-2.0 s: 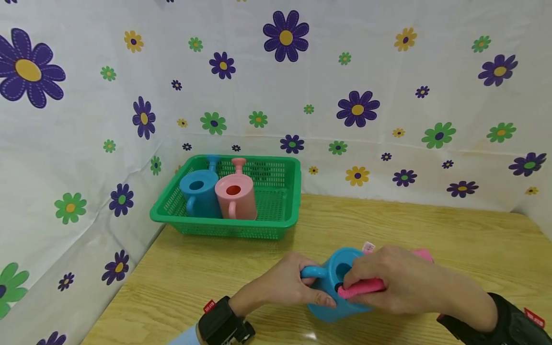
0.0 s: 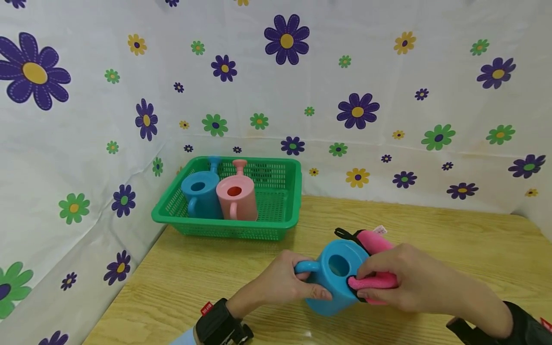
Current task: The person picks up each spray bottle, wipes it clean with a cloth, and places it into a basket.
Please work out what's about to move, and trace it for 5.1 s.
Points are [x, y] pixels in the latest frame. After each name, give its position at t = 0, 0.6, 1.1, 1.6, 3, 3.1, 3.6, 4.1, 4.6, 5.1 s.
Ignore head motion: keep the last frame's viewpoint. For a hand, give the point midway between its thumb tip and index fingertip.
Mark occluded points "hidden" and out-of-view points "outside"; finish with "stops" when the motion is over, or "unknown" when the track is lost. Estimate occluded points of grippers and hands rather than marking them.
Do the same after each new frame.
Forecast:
blue plastic watering can: [337, 276] [336, 276] [337, 277] [339, 280] [351, 299] [350, 299] [345, 294] [338, 281] stops
pink cloth with black trim: [378, 272] [378, 272] [379, 270] [390, 276] [395, 287] [394, 288] [391, 293] [382, 283] stops
left hand: [305, 281] [302, 279] [300, 281] [305, 287] [307, 302] [308, 302] [303, 296] [301, 289] stops
right hand: [345, 286] [344, 291] [348, 277] [349, 259] [332, 254] [329, 255] [327, 269] [330, 292] [330, 297] [332, 284]

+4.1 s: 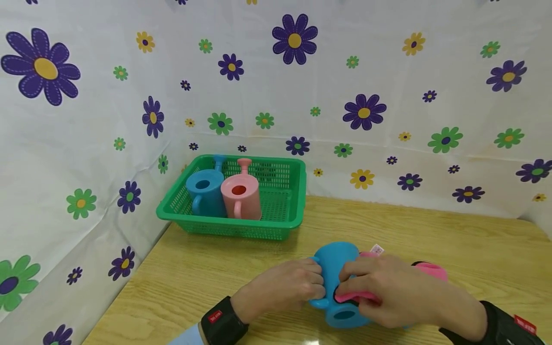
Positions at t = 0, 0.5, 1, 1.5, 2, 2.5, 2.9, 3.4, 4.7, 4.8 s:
blue plastic watering can: [342, 283] [341, 281] [342, 283] [356, 302] [357, 304] [353, 297] [346, 287] [340, 283] [352, 299] [353, 300]
pink cloth with black trim: [388, 286] [388, 287] [387, 286] [404, 296] [406, 297] [398, 290] [387, 286] [381, 292] [403, 292] [406, 293]
left hand: [304, 289] [305, 289] [306, 292] [314, 310] [313, 311] [309, 305] [302, 292] [298, 288] [308, 310] [309, 310]
right hand: [335, 293] [334, 298] [337, 285] [343, 260] [344, 258] [347, 267] [348, 277] [349, 290] [348, 265] [349, 261]

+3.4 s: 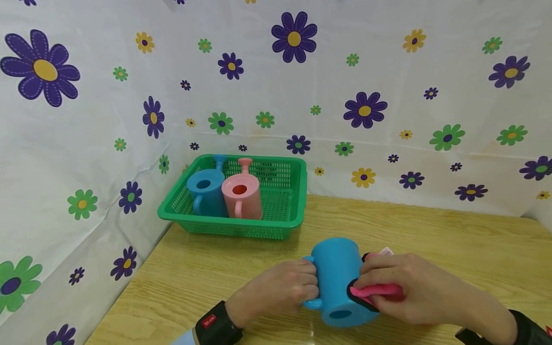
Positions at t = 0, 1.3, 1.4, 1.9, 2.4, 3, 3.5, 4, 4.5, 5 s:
blue plastic watering can: [341, 282] [353, 298] [354, 299] [356, 299] [354, 299] [348, 292] [339, 285] [333, 281] [332, 280] [337, 285]
pink cloth with black trim: [382, 291] [404, 291] [407, 292] [411, 292] [410, 292] [400, 284] [392, 291] [390, 293] [389, 291] [396, 293]
left hand: [299, 287] [309, 309] [310, 310] [310, 310] [309, 309] [303, 299] [296, 291] [290, 287] [291, 287] [296, 294]
right hand: [350, 289] [349, 264] [350, 260] [351, 252] [353, 255] [355, 263] [355, 283] [356, 296] [356, 292] [354, 280]

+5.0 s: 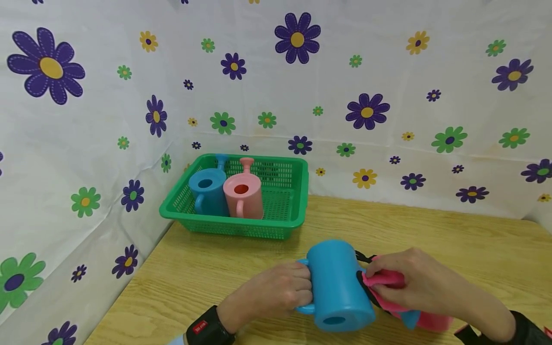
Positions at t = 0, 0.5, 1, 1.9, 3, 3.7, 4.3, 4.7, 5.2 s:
blue plastic watering can: [338, 286] [344, 295] [345, 296] [338, 289] [327, 279] [334, 285] [333, 291] [321, 266] [271, 185]
pink cloth with black trim: [398, 294] [406, 295] [407, 295] [408, 296] [412, 302] [410, 305] [415, 299] [425, 298] [429, 299]
left hand: [297, 294] [303, 306] [302, 306] [294, 297] [287, 288] [294, 294] [288, 294] [276, 272] [256, 209]
right hand: [356, 280] [355, 266] [354, 257] [356, 273] [376, 294] [369, 293] [370, 267] [404, 262] [413, 269]

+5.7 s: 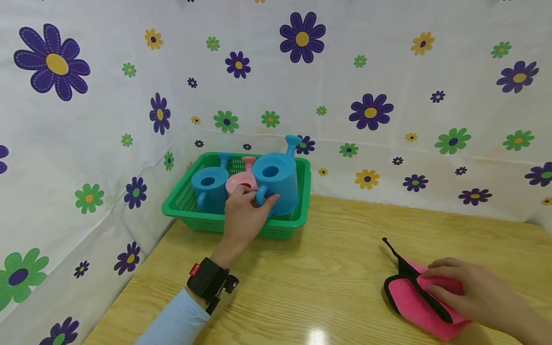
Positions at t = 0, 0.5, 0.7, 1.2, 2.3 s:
blue plastic watering can: [277, 184] [280, 190] [280, 190] [280, 191] [278, 196]
left hand: [263, 198] [266, 206] [266, 206] [264, 206] [253, 227]
right hand: [405, 280] [396, 304] [396, 303] [392, 297] [398, 285]

